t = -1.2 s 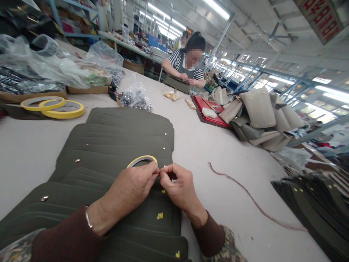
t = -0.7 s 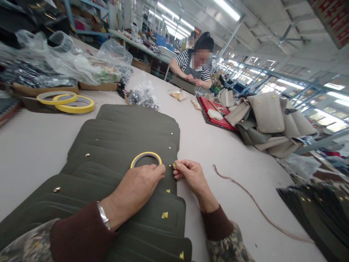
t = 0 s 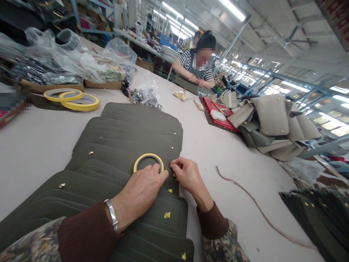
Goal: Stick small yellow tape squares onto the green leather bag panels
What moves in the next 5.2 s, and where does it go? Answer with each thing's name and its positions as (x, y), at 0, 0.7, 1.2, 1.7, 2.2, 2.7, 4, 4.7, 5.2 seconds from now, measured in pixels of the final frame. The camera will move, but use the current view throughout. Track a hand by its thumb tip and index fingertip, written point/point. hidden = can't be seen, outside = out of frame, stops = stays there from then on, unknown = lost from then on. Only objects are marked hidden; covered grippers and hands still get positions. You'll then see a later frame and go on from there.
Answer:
yellow tape roll: (148, 164) (145, 166) (151, 164) (155, 164) (156, 163) (151, 159) (151, 160) (154, 162) (151, 156)
small yellow tape square: (171, 165) (170, 178) (170, 189) stops
small yellow tape square: hidden hidden hidden hidden (179, 168) (175, 168) hidden hidden (177, 176)
left hand: (156, 178)/(161, 182) (158, 177)/(159, 182) (164, 172)/(173, 157) (164, 175)/(170, 168) (166, 173)/(165, 179) (159, 172)/(162, 175) (161, 168)/(168, 161) (164, 170)/(166, 170) (162, 167)/(163, 171)
right hand: (173, 165)/(170, 167) (172, 165)/(170, 167) (175, 173)/(171, 174) (174, 175)/(169, 177) (178, 168)/(177, 171) (176, 168)/(174, 171) (175, 172)/(173, 174) (173, 172)/(167, 173) (176, 157)/(176, 159)

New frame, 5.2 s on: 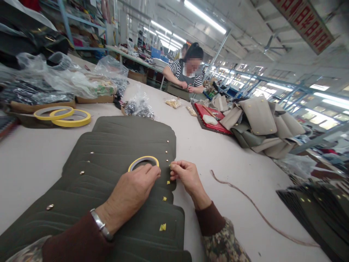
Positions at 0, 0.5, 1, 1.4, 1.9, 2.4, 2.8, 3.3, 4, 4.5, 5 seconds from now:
small yellow tape square: (170, 166) (166, 162) (166, 162) (166, 170) (166, 182) (166, 198) stops
small yellow tape square: hidden hidden hidden hidden hidden hidden hidden (162, 176) (173, 171) (173, 175) (168, 183)
left hand: (155, 177)/(157, 180) (150, 180)/(154, 183) (149, 179)/(153, 182) (152, 182)/(154, 186) (148, 174)/(151, 178) (160, 182)/(166, 168) (159, 181)/(161, 181) (158, 177)/(158, 182) (154, 173)/(154, 176) (158, 179)/(159, 184) (158, 183)/(158, 189)
right hand: (169, 164)/(170, 167) (168, 162)/(166, 164) (170, 162)/(168, 165) (169, 168)/(167, 171) (166, 185)/(166, 187) (171, 179)/(167, 175) (168, 182)/(162, 184) (166, 178)/(164, 180) (173, 170)/(175, 173) (174, 175)/(175, 178) (171, 183)/(169, 186)

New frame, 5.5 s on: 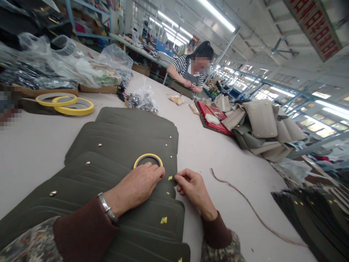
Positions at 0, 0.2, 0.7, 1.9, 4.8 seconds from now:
small yellow tape square: (170, 178) (169, 178) hidden (171, 186) (171, 186)
left hand: (159, 177)/(160, 182) (159, 176)/(160, 182) (162, 173)/(164, 175) (162, 172)/(162, 175) unknown
right hand: (175, 176)/(175, 178) (173, 179)/(170, 182) (170, 183)/(168, 186) (174, 166)/(174, 168) (170, 162)/(166, 162)

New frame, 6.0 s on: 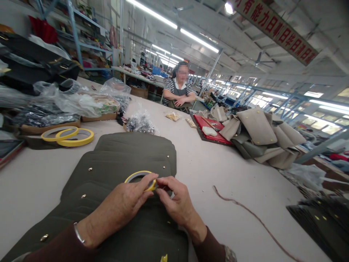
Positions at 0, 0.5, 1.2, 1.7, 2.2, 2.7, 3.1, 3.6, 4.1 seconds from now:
small yellow tape square: hidden (154, 189) (166, 188) (165, 189) (164, 193) (162, 199) hidden hidden hidden
small yellow tape square: hidden hidden hidden hidden hidden hidden hidden (159, 188) (165, 182)
left hand: (148, 191)/(157, 177) (150, 191)/(153, 194) (150, 191)/(151, 193) (150, 194)/(151, 196) (151, 194)/(152, 197) (151, 190)/(156, 183) (155, 194)/(158, 182) (153, 190)/(154, 195) (143, 195)/(145, 198)
right hand: (159, 191)/(154, 185) (161, 193)/(156, 194) (168, 186)/(169, 189) (167, 188)/(165, 192) (167, 189)/(165, 192) (165, 195)/(162, 197) (160, 191)/(155, 192) (162, 189)/(160, 190) (166, 182)/(166, 184)

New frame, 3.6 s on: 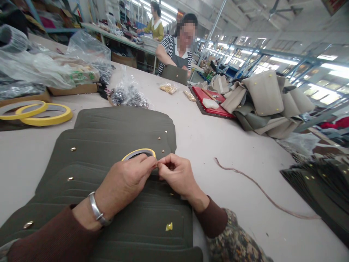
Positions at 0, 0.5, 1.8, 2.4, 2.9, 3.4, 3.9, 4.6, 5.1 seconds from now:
yellow tape roll: (139, 161) (129, 159) (128, 159) (137, 160) (137, 158) (133, 151) (132, 153) (131, 155) (133, 156)
small yellow tape square: (158, 164) (164, 158) hidden hidden hidden (160, 172) (160, 172) hidden hidden
small yellow tape square: hidden hidden hidden hidden (154, 161) (161, 158) (159, 158) (158, 165) (156, 171)
left hand: (151, 167)/(153, 171) (141, 172)/(144, 175) (144, 168)/(145, 170) (150, 168)/(154, 156) (150, 162)/(150, 167) (147, 161)/(147, 164) (148, 162)/(148, 165) (145, 164)/(148, 169) (146, 163)/(155, 152)
right hand: (161, 165)/(159, 167) (165, 158)/(166, 160) (162, 163)/(160, 166) (157, 165)/(151, 164) (158, 164)/(155, 165) (164, 156)/(163, 158) (163, 158)/(160, 161) (161, 160)/(159, 163) (159, 160)/(155, 158)

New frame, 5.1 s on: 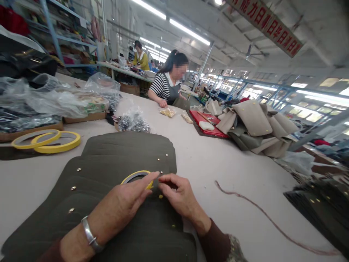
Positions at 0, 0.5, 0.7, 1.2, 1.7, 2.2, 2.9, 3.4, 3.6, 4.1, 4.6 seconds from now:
yellow tape roll: (136, 183) (140, 183) (139, 182) (132, 177) (134, 180) (133, 186) (131, 184) (131, 184) (130, 184) (131, 184) (141, 184)
small yellow tape square: hidden hidden hidden (163, 180) (160, 184) (159, 189) (162, 190) (161, 191) (162, 191) hidden hidden
left hand: (149, 190)/(157, 177) (151, 191)/(154, 185) (150, 189)/(152, 191) (146, 188)/(147, 191) (147, 192)/(147, 196) (150, 194)/(148, 199) (149, 193)/(147, 197) (148, 193)/(148, 198) (148, 193)/(147, 197) (147, 194)/(148, 198) (151, 193)/(155, 179)
right hand: (161, 186)/(156, 184) (159, 190)/(154, 193) (160, 189)/(155, 191) (164, 178)/(165, 179) (161, 183)/(161, 185) (163, 191)/(159, 193) (164, 190)/(163, 192) (165, 191)/(162, 192) (166, 189)/(166, 187) (163, 191)/(162, 195) (165, 202)/(163, 206)

